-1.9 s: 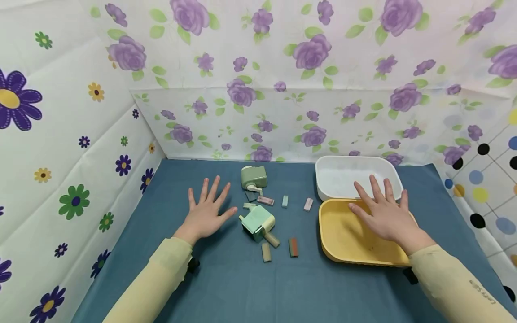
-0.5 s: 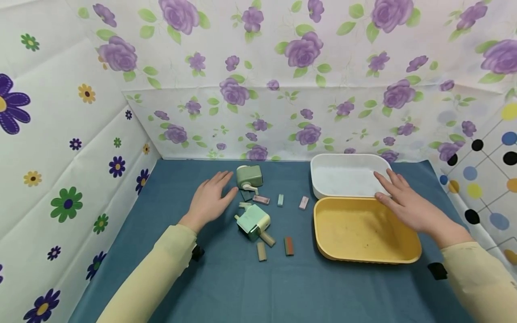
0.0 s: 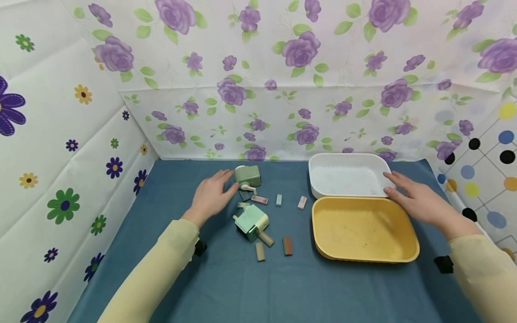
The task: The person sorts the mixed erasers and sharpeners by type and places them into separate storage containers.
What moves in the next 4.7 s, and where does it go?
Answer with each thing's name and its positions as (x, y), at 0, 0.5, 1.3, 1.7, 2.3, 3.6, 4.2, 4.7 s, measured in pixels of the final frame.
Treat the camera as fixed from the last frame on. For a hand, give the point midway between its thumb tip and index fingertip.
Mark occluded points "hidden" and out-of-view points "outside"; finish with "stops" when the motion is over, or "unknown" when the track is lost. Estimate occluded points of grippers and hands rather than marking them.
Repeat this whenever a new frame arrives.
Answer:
olive green crank pencil sharpener: (248, 176) (248, 176) (253, 176) (253, 175) (252, 176) (252, 175) (249, 172) (259, 171)
left hand: (234, 178) (235, 173) (248, 175) (249, 175) (249, 175) (248, 177) (246, 173) (256, 172)
right hand: (377, 181) (383, 178) (386, 172) (384, 174) (381, 171) stops

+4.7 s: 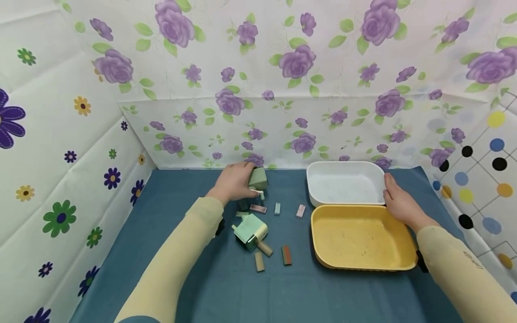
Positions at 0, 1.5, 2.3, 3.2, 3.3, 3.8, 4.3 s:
olive green crank pencil sharpener: (257, 179) (310, 178) (325, 180) (345, 183) (350, 183) (364, 189) (366, 186)
left hand: (255, 180) (307, 179) (322, 181) (338, 183) (341, 183) (353, 183) (360, 185)

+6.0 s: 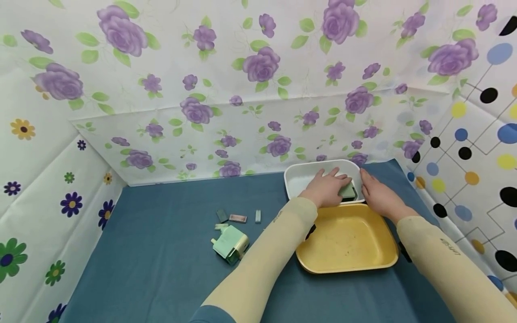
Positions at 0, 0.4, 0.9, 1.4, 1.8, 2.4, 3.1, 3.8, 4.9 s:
mint green crank pencil sharpener: (230, 243) (230, 243) (230, 243) (230, 243) (230, 243) (230, 243) (222, 250) stops
left hand: (341, 187) (338, 181) (320, 180) (295, 193) (265, 207) (237, 230) (231, 241) stops

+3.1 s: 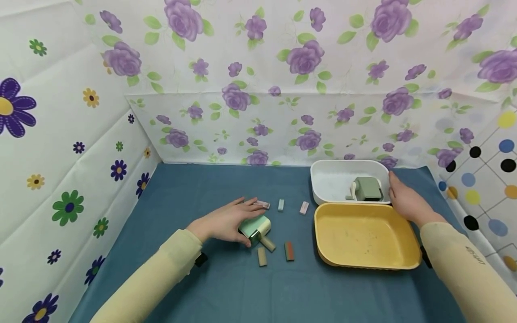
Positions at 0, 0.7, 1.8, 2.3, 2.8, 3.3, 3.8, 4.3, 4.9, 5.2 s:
mint green crank pencil sharpener: (255, 228) (255, 229) (256, 231) (257, 230) (255, 229) (252, 229) (251, 227) (254, 226) (256, 220) (257, 216)
left hand: (256, 225) (254, 225) (253, 225) (253, 224) (252, 225) (250, 224) (248, 221) (254, 221) (256, 217) (256, 214)

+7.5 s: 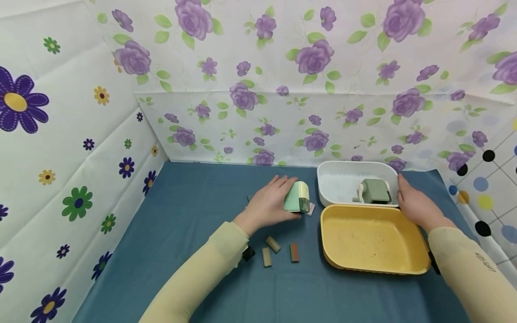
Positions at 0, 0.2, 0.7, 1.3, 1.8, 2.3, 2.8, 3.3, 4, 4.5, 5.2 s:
mint green crank pencil sharpener: (296, 197) (302, 195) (320, 188) (334, 183) (340, 179) (347, 178) (346, 183) (346, 186) (347, 188) (341, 189) (341, 189)
left hand: (295, 196) (301, 194) (319, 188) (330, 181) (334, 177) (343, 176) (342, 181) (341, 183) (341, 186) (335, 184) (319, 190)

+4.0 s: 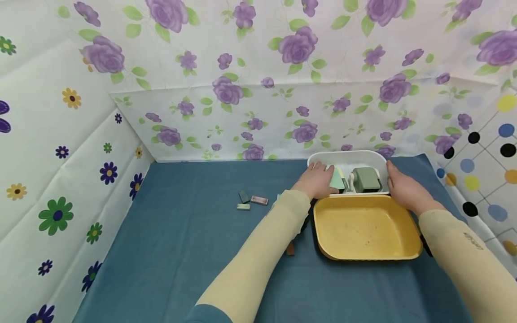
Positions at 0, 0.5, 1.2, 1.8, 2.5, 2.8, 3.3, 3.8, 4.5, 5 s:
left hand: (331, 178) (325, 176) (309, 183) (274, 194) (245, 199) (240, 195) (236, 197) unknown

